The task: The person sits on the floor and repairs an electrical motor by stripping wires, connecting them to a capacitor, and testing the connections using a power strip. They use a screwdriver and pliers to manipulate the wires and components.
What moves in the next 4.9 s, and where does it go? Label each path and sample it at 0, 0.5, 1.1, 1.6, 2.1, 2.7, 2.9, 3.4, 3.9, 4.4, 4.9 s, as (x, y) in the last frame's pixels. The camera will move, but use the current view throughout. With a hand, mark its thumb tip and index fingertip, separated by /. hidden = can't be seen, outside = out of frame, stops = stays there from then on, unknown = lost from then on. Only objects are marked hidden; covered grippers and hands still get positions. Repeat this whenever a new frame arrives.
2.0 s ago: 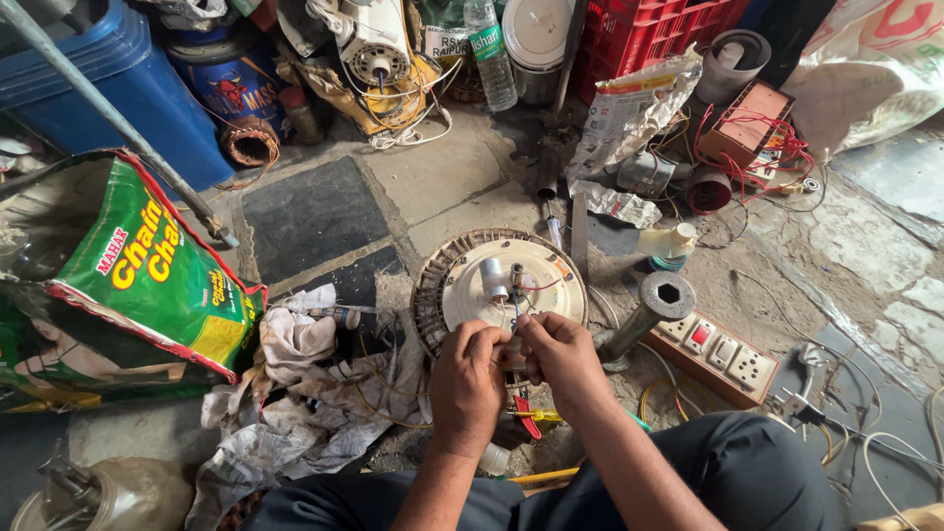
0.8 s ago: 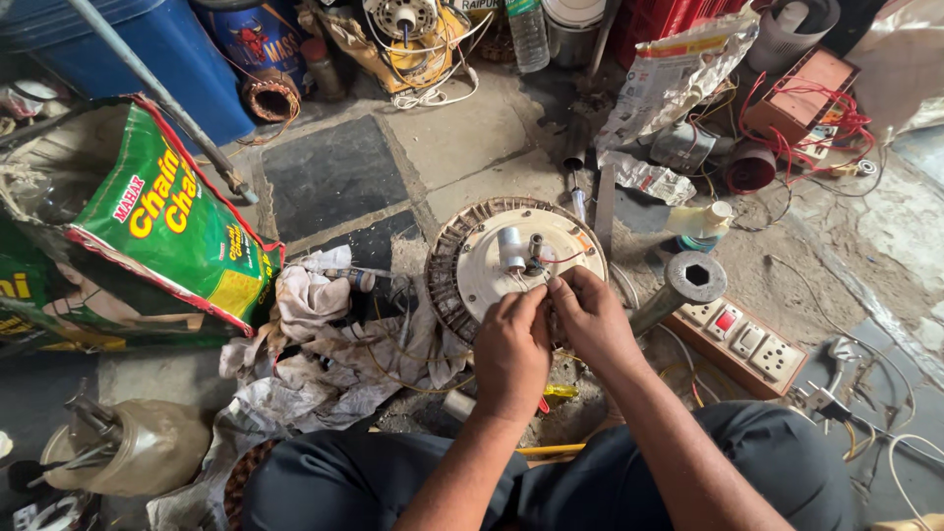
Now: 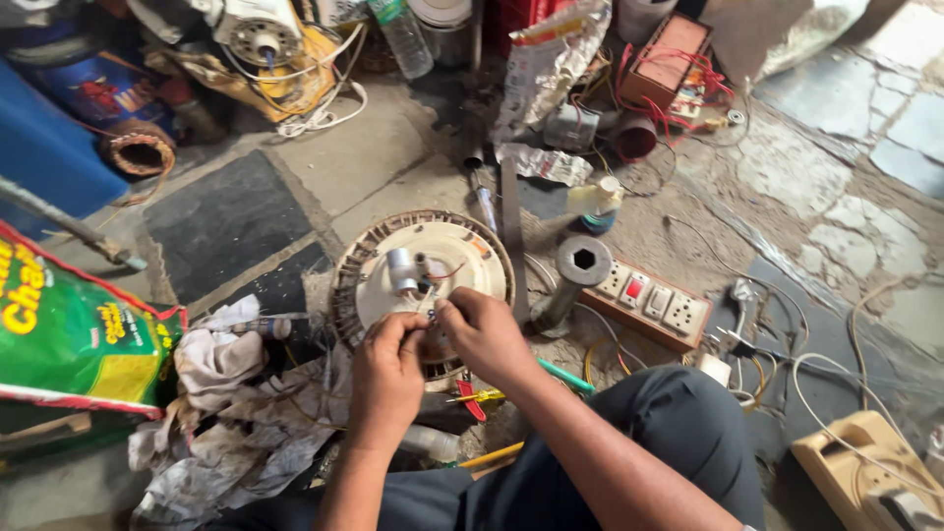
long flat metal file: (512, 236) (512, 236) (512, 236) (512, 236) (512, 236) (512, 236) (501, 218) (500, 213) (495, 211) (491, 216) (494, 199)
white electrical plug with cord: (742, 294) (742, 294) (756, 287) (727, 297) (696, 308) (683, 317) stops
left hand: (418, 331)/(422, 322) (387, 375)/(397, 357) (496, 427)/(513, 420) (509, 430)/(524, 424) (511, 449)/(524, 442) (508, 438)/(510, 433) (508, 438)/(511, 434) (495, 432)/(504, 428) (510, 426)/(517, 422) (511, 428)/(518, 423) (512, 436)/(520, 431)
right hand: (440, 303)/(453, 317) (495, 358)/(496, 335) (747, 296)/(772, 291) (701, 305)/(705, 268) (653, 321)/(686, 283) (517, 282)/(507, 284) (517, 271)/(514, 276) (497, 327)/(514, 315) (507, 292)/(521, 286) (519, 280)/(523, 280) (525, 294)/(533, 290)

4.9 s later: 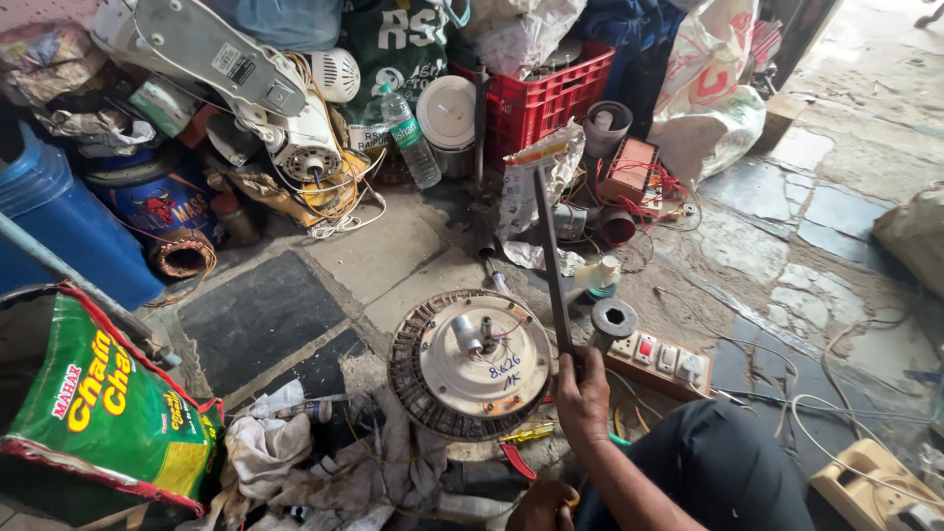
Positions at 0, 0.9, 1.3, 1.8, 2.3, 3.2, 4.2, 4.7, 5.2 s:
silver cylindrical capacitor: (466, 333) (466, 333) (466, 333) (455, 335) (491, 321) (497, 324) (495, 326) stops
long flat metal file: (553, 265) (754, 317) (754, 353) (729, 351) stops
yellow-handled screwdriver: (528, 434) (528, 434) (528, 434) (528, 434) (528, 411) (527, 357) (520, 362) (512, 359) (530, 375)
left hand: (562, 498)/(570, 491) (474, 467)/(465, 447) (481, 449)/(475, 438) (513, 353)/(454, 331) (499, 380)/(474, 357) (491, 351)/(471, 324) (487, 349)/(469, 330) stops
right hand: (560, 354)/(565, 350) (743, 375)/(770, 384) (741, 401)/(782, 412) (702, 341)/(705, 338) (539, 447)/(534, 443) (545, 371)/(521, 355) (532, 361)/(512, 370) (523, 363)/(513, 368) (530, 363)/(513, 376)

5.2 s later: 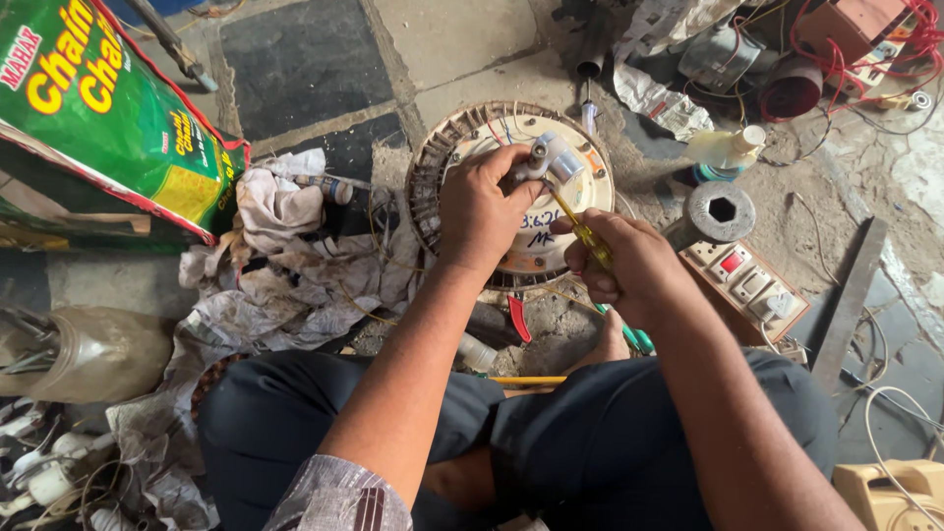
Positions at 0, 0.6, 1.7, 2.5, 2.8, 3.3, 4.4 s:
yellow-handled screwdriver: (581, 229) (568, 210) (581, 213) (570, 202) (587, 216) (572, 200) (577, 183)
right hand: (587, 214)/(560, 222) (583, 223)/(571, 213) (581, 227)/(580, 210) (583, 224)/(579, 209) (582, 226)/(584, 208) (582, 231)/(583, 210) (552, 180)/(565, 190)

